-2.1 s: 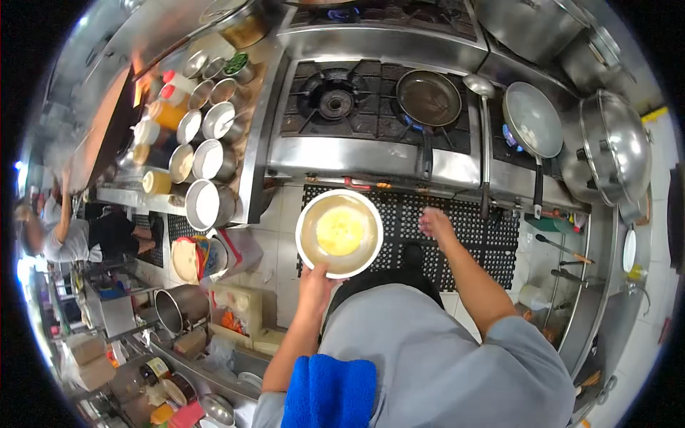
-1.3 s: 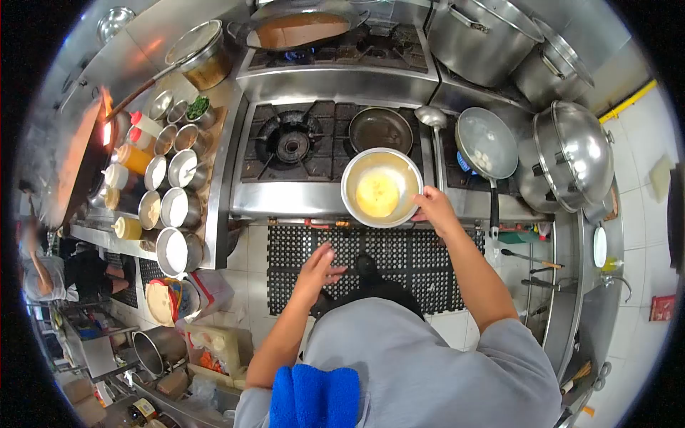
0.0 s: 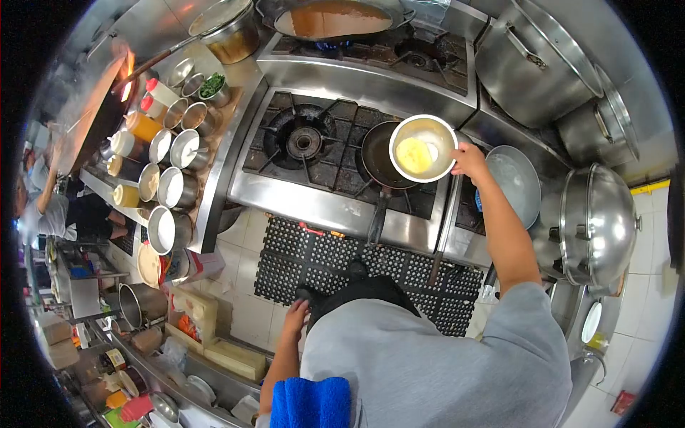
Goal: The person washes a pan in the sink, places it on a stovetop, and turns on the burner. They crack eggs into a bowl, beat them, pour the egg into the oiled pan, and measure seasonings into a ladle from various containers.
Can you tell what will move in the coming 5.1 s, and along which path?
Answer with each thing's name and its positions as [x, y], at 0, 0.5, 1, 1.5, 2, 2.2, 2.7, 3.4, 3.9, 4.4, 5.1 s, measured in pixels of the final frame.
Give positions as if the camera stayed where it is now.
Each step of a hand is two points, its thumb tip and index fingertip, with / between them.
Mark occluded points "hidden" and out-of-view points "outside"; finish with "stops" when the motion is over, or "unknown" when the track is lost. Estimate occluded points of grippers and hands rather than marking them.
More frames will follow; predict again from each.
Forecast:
steel mixing bowl: [423, 149] [462, 129] [471, 180] [454, 217] [453, 228] [453, 228] [458, 225] [471, 128] [424, 126] [412, 104] [405, 121]
small black frying pan: [381, 157] [394, 156] [367, 94] outside outside outside outside [392, 132] [380, 146] [384, 147] [385, 154]
left hand: [306, 303]/[305, 300] [385, 215]/[385, 221] [354, 182]/[346, 188] [267, 39]/[258, 50] [264, 33]/[256, 35] [264, 33]/[254, 33] [287, 41]/[284, 50] [371, 216]/[363, 223] [371, 226]/[364, 232] stops
right hand: [450, 150]/[451, 155] [492, 141]/[491, 145] [500, 194]/[497, 197] [481, 239]/[477, 243] [479, 251]/[476, 257] [478, 251]/[475, 256] [484, 248]/[479, 251] [508, 141]/[507, 148] [460, 126]/[469, 130] [448, 104]/[458, 106] [436, 134]/[438, 129]

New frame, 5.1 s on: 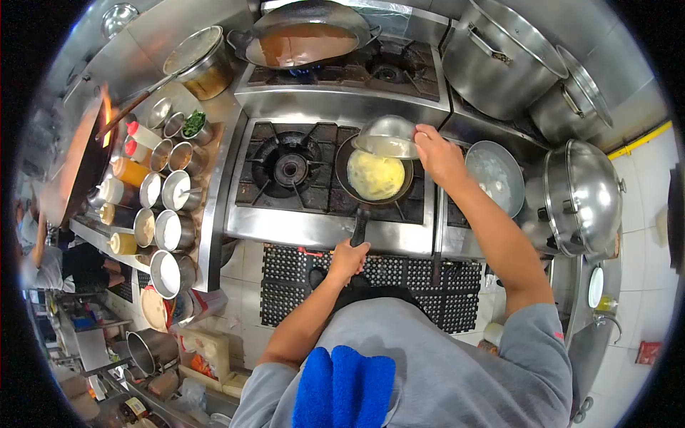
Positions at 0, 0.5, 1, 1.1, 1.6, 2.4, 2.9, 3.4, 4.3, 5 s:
steel mixing bowl: [389, 138] [386, 144] [389, 143] [390, 143] [389, 144] [402, 139] [427, 160] [583, 319] [581, 351] hidden
long steel ladle: [440, 214] [440, 214] [440, 214] [440, 214] [440, 214] [440, 214] [440, 214] [440, 214] [440, 214] [456, 235]
left hand: [368, 245]/[363, 251] [371, 240]/[367, 245] [372, 239]/[369, 245] [373, 238]/[370, 244] [375, 235]/[372, 238] [331, 256]/[331, 258] [311, 302]/[319, 308] [322, 327]/[317, 327] [418, 378]/[406, 373] [350, 383]/[348, 382]
right hand: [419, 146]/[421, 140] [414, 161]/[416, 158] [418, 163]/[421, 160] [418, 164]/[421, 161] [418, 164]/[422, 162] [430, 168]/[437, 167] [428, 188]/[431, 182] [577, 335]/[576, 331] [467, 333]/[465, 335] [433, 259]/[433, 261]

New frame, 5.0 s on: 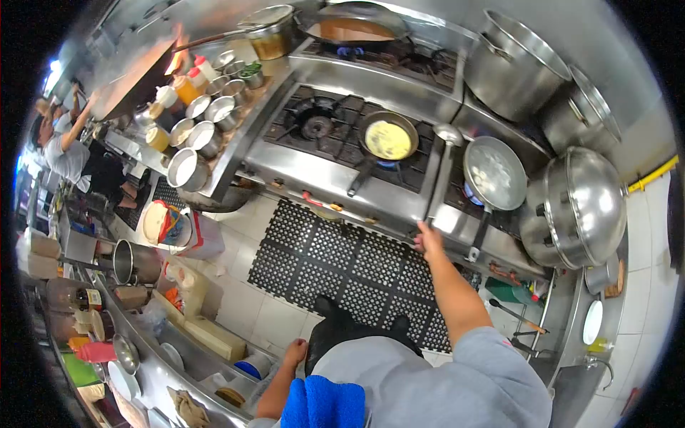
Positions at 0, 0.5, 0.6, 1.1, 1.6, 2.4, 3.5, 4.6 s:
long steel ladle: [440, 180] [316, 136] [225, 176] [163, 274] [206, 289] [172, 273] [117, 199] [133, 190]
small metal spoon: [230, 109] [230, 109] [230, 109] [230, 109] [230, 109] [230, 109] [184, 114] [187, 123]
left hand: [306, 344]/[305, 344] [284, 250]/[298, 232] [260, 249]/[266, 244] [198, 313]/[200, 317] [215, 303]/[216, 305] [176, 287]/[178, 289] [112, 246]/[124, 247] [116, 234]/[130, 238]
right hand: [421, 223]/[422, 229] [277, 271]/[280, 273] [253, 291]/[253, 275] [264, 263]/[267, 260] [258, 250]/[266, 249] [250, 189]/[254, 192] [186, 107]/[187, 109] [190, 113]/[190, 118]

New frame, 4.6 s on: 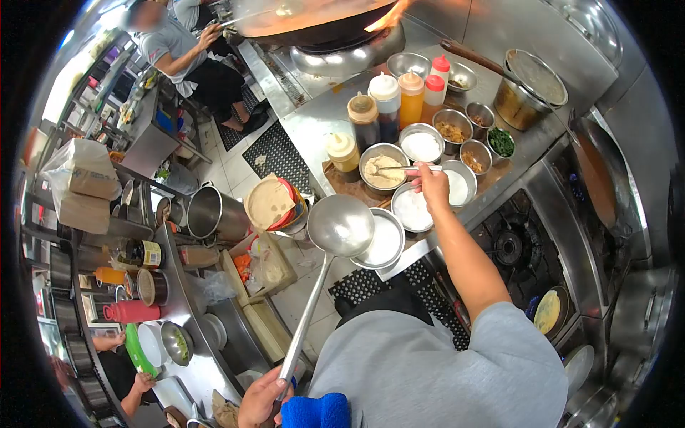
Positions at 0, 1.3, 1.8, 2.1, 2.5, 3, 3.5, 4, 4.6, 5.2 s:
long steel ladle: [312, 297] [322, 284] [330, 278] [336, 274] [325, 274] [328, 275] [329, 274] [329, 274] [328, 275] [352, 264]
small metal spoon: [405, 168] [424, 176] [422, 185] [407, 212] [445, 209] [438, 209] [446, 206] [448, 207] [446, 209] [462, 189]
left hand: [283, 380]/[295, 369] [289, 355]/[305, 349] [298, 344]/[313, 338] [302, 340]/[319, 334] [295, 344]/[309, 336] [298, 345]/[312, 339] [297, 344]/[309, 337] [297, 343]/[310, 335] [298, 344]/[311, 336] [315, 333]/[328, 326]
right hand: [421, 164]/[413, 165] [446, 176]/[437, 175] [452, 185]/[442, 184] [422, 222]/[417, 215] [464, 205]/[459, 206] [457, 205]/[449, 208] [473, 207]/[463, 207] [475, 208]/[465, 208] [473, 208]/[463, 209] [498, 193]/[486, 192]

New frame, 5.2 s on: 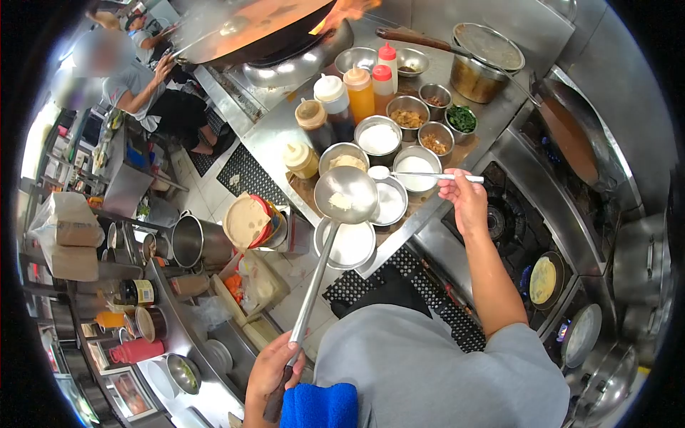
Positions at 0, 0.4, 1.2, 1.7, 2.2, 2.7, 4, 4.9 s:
long steel ladle: [319, 270] [336, 265] [339, 256] [338, 257] [344, 257] [352, 259] [333, 267] [340, 245]
small metal spoon: [424, 174] [427, 182] [439, 175] [445, 179] [455, 172] [422, 188] [438, 180] [438, 180]
clear bottle with red cap: [382, 88] [382, 88] [382, 88] [382, 88] [382, 88] [382, 88] [387, 81] [429, 129]
left hand: [293, 342]/[308, 334] [305, 334]/[320, 327] [308, 330]/[321, 324] [306, 331]/[320, 325] [312, 327]/[326, 322] [318, 321]/[334, 317] [329, 366]/[336, 349] [328, 303]/[341, 295]
right hand: [458, 171]/[446, 173] [439, 188]/[432, 182] [456, 170]/[448, 172] [469, 177]/[459, 178] [482, 172]/[471, 172] [439, 197]/[435, 190] [378, 84]/[389, 70] [417, 139]/[402, 129]

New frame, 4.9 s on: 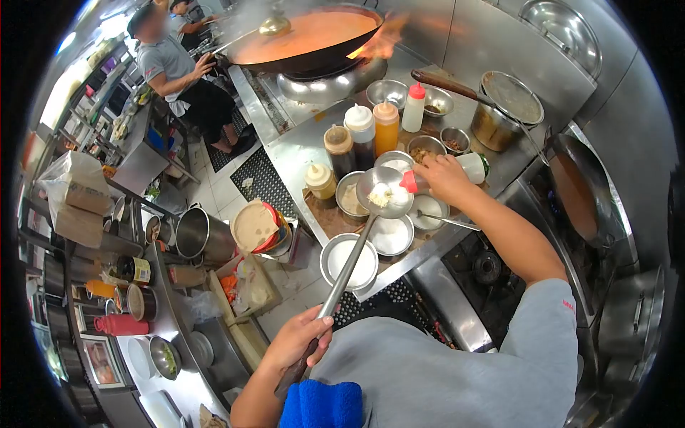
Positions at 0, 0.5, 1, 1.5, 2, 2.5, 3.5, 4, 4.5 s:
long steel ladle: [349, 267] [360, 272] [374, 263] [373, 240] [366, 253] [483, 329] outside outside outside
clear bottle with red cap: [444, 173] [449, 177] [456, 171] [432, 116] [421, 123] [417, 129] stops
left hand: [330, 317]/[342, 312] [344, 324]/[352, 320] [360, 318]/[367, 313] [352, 321]/[359, 309] [311, 315]/[317, 313] [430, 349]/[431, 351] [412, 372]/[405, 370] [361, 353]/[357, 349] [372, 354]/[368, 352]
right hand: [432, 182]/[420, 169] [437, 183]/[425, 173] [443, 180]/[432, 166] [425, 121]/[433, 96] [418, 123]/[429, 113] [410, 401]/[394, 392] outside outside outside

